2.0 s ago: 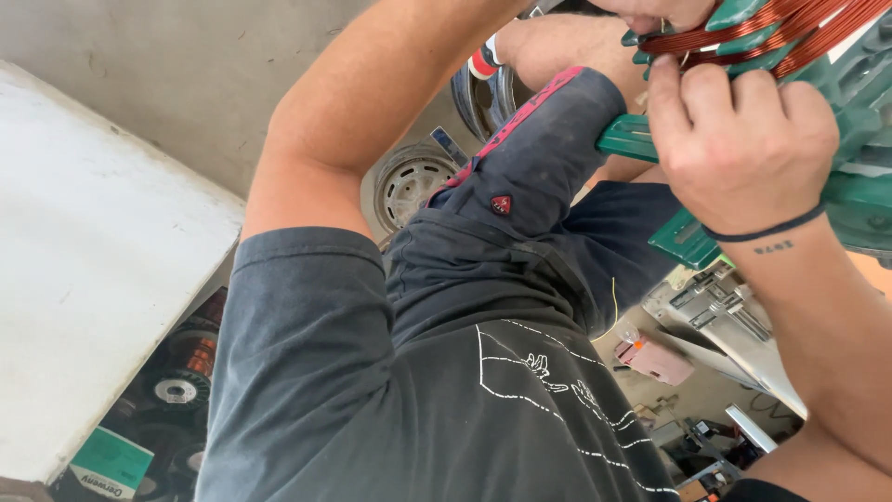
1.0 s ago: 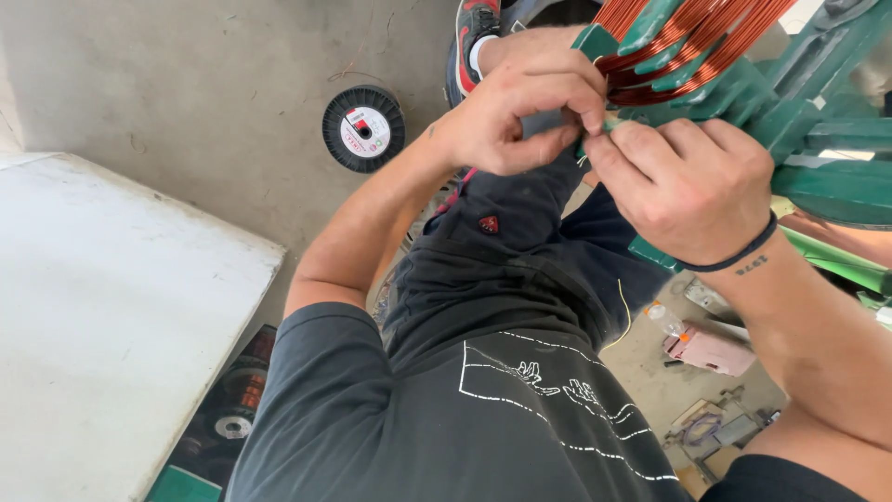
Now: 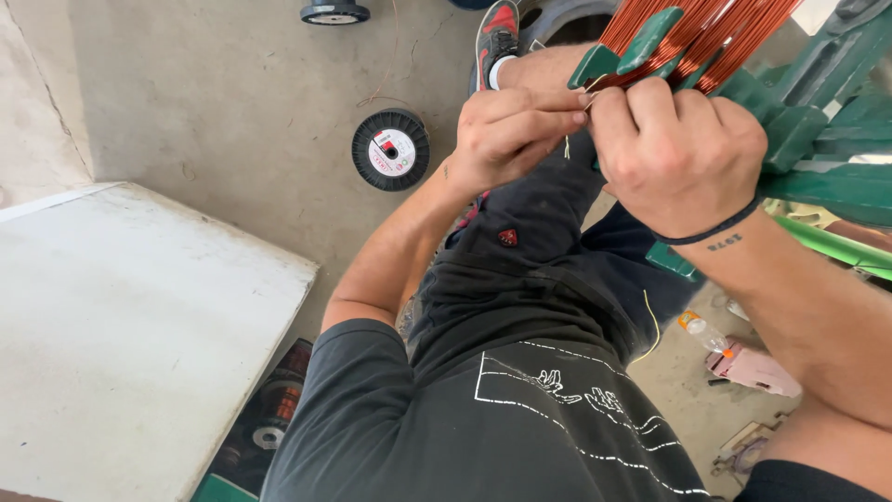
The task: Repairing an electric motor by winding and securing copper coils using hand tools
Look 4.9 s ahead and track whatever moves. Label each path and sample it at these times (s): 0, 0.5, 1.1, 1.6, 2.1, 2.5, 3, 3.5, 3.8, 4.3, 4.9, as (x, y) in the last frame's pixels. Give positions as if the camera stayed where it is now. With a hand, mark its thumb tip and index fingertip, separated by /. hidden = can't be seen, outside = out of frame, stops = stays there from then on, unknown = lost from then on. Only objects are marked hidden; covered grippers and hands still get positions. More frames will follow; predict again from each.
pale yellow tying string: (587, 100) (604, 95) (592, 103) (604, 110) (599, 91) (598, 80) (603, 84) (610, 96) stops
left hand: (564, 128)/(580, 122) (576, 126)/(596, 126) (558, 125)/(578, 121) (564, 123)/(578, 147) (569, 122)/(593, 126) (562, 131)/(592, 129) (563, 55)/(565, 63) (563, 91)/(556, 92) (602, 122)/(602, 120) (596, 125)/(629, 116) (600, 127)/(613, 131)
right hand: (629, 81)/(633, 130) (638, 101)/(634, 120) (595, 106)/(632, 140) (618, 137)/(624, 143) (631, 94)/(638, 142) (616, 85)/(606, 89) (685, 164)/(663, 178) (672, 161)/(660, 184) (622, 149)/(648, 181) (618, 157)/(656, 186) (609, 159)/(633, 169)

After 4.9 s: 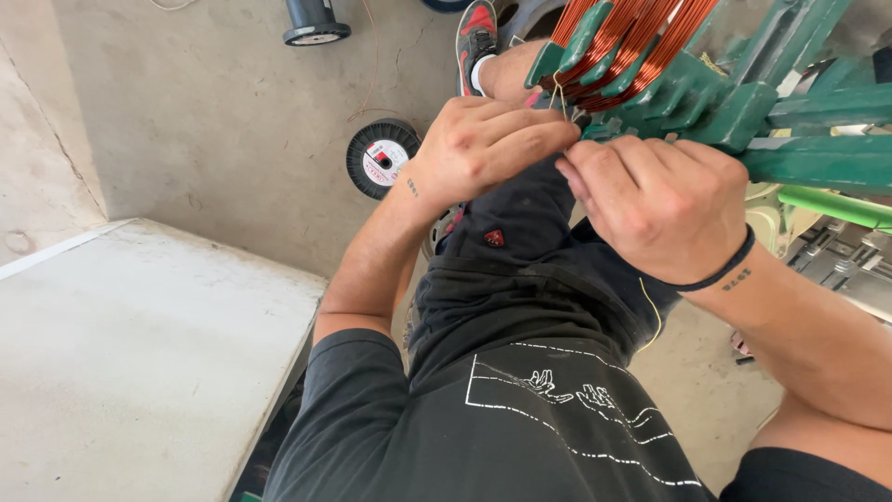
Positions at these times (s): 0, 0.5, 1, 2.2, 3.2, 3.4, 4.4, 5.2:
pale yellow tying string: (656, 315) (656, 315) (656, 315) (656, 315) (672, 293) (673, 266) (679, 251) (675, 236)
left hand: (553, 126)/(566, 130) (540, 130)/(554, 140) (528, 128)/(538, 132) (512, 49)/(502, 43) (666, 296)/(670, 296) (678, 260)/(677, 266) (671, 262)/(721, 233) (673, 227)/(669, 232)
right hand: (564, 158)/(592, 164) (583, 106)/(559, 99) (580, 88)/(584, 127) (629, 148)/(603, 154) (658, 315)/(662, 317) (652, 288)/(657, 289) (692, 250)/(667, 262) (677, 240)/(669, 234)

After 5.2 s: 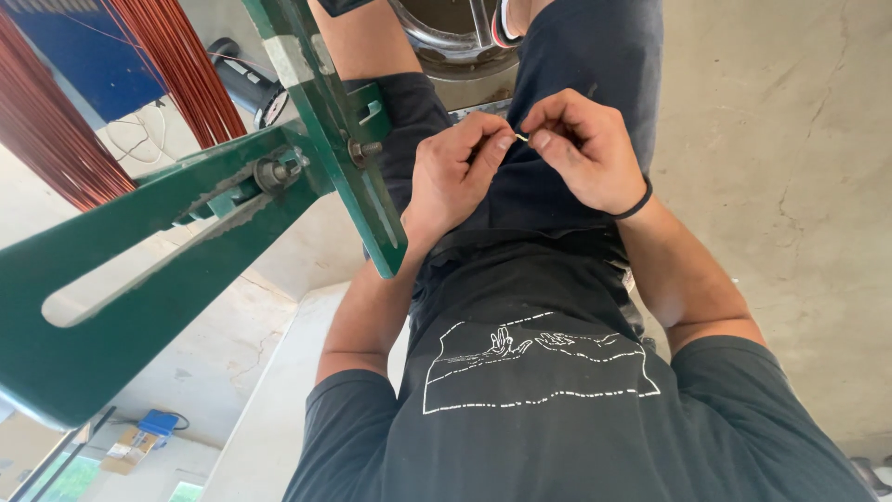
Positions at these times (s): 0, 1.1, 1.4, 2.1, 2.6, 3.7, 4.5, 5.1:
pale yellow tying string: (521, 137) (558, 140) (622, 148) (614, 213) (585, 172) stops
pale yellow tying string: hidden hidden hidden hidden hidden (331, 252) (212, 207) (231, 209)
left hand: (504, 136)/(507, 142) (514, 226)/(522, 226) (537, 287)/(540, 289) (606, 219)/(604, 207) (462, 202)/(491, 191) (323, 253)/(328, 231) (224, 215)/(212, 217) (258, 195)/(171, 184)
right hand: (538, 131)/(529, 128) (581, 101)/(584, 107) (725, 25)/(726, 42) (617, 214)/(631, 209) (732, 166)/(712, 153) (327, 264)/(356, 261) (393, 205)/(409, 217) (396, 210)/(411, 222)

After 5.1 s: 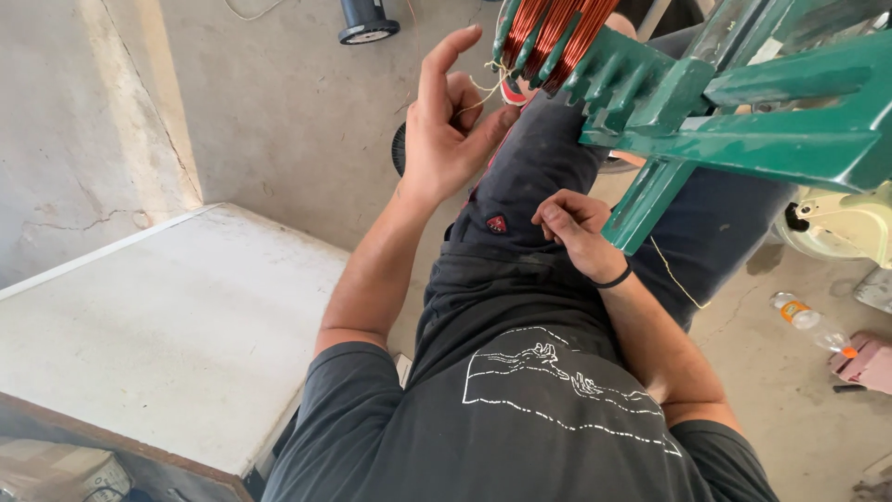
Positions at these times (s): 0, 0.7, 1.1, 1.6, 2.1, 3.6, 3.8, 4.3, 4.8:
pale yellow tying string: (482, 98) (499, 82) (535, 78) (538, 83) (541, 93) (524, 91) (522, 90) (520, 92) (534, 91)
left hand: (514, 107)/(470, 37) (510, 97)/(526, 43) (514, 89)/(545, 23) (504, 87)/(536, 69) (453, 97)/(459, 84) (494, 114)/(503, 118) (492, 126)/(511, 124) (497, 129)/(505, 130) (497, 132)/(512, 135)
right hand: (546, 205)/(537, 222) (522, 238)/(518, 250) (491, 237)/(491, 242) (555, 101)/(530, 95) (552, 136)/(551, 138) (538, 114)/(527, 131) (529, 105)/(521, 121) (536, 113)/(517, 106) (535, 119)/(527, 116)

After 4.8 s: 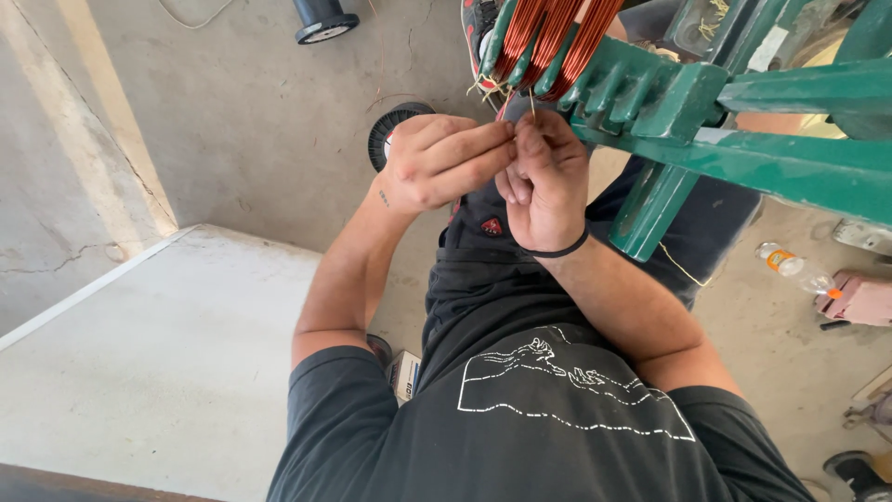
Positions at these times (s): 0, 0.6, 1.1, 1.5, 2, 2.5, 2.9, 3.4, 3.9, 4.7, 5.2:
pale yellow tying string: (528, 107) (521, 102) (514, 107) (525, 110) (516, 134) (518, 131) (515, 127) (505, 120) (507, 106) (523, 105) (507, 127)
left hand: (497, 160)/(511, 157) (443, 77)/(439, 73) (436, 100)/(432, 98) (471, 132)/(475, 136) (499, 170)/(512, 164) (506, 171)/(518, 164) (501, 164)/(515, 164) (492, 169)/(505, 165) (485, 172)/(502, 166) (459, 79)/(451, 80) (471, 139)/(457, 129)
right hand: (529, 133)/(520, 130) (586, 123)/(568, 125) (583, 134)/(574, 140) (588, 131)/(568, 129) (521, 176)/(533, 165) (527, 186)/(530, 159) (528, 162)/(527, 142) (509, 137)/(514, 122) (503, 136)/(486, 114) (577, 146)/(593, 131) (529, 235)/(525, 224)

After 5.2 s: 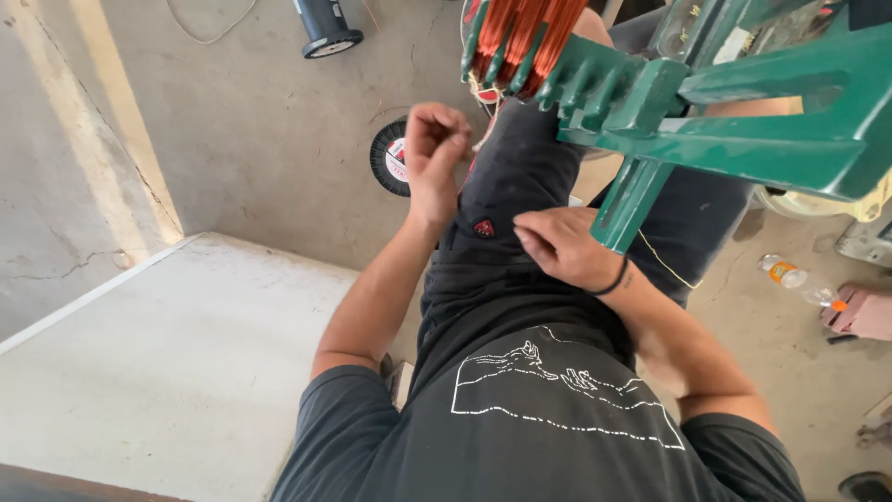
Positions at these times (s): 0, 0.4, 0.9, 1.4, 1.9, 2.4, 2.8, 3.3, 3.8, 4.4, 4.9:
pale yellow tying string: (666, 266) (666, 266) (713, 284) (559, 222) (511, 103) (519, 92) (518, 90) (515, 94) (520, 99) (535, 103) (526, 119)
pale yellow tying string: (492, 119) (492, 112) (491, 103) (490, 94) stops
left hand: (462, 136)/(449, 126) (631, 275)/(637, 269) (701, 292)/(715, 270) (549, 222)/(540, 220) (498, 105)/(498, 105) (504, 90)/(497, 104) (499, 87)/(490, 102) (502, 85)/(488, 102) (497, 85)/(495, 111) (499, 143)/(491, 143) (513, 149)/(527, 142)
right hand: (519, 229)/(516, 218) (703, 298)/(721, 281) (675, 290)/(684, 295) (562, 215)/(573, 211) (521, 163)/(527, 136) (523, 114)/(502, 105) (541, 81)/(524, 107) (531, 118)/(556, 61) (537, 112)/(504, 68) (554, 122)/(541, 116) (524, 163)/(527, 147)

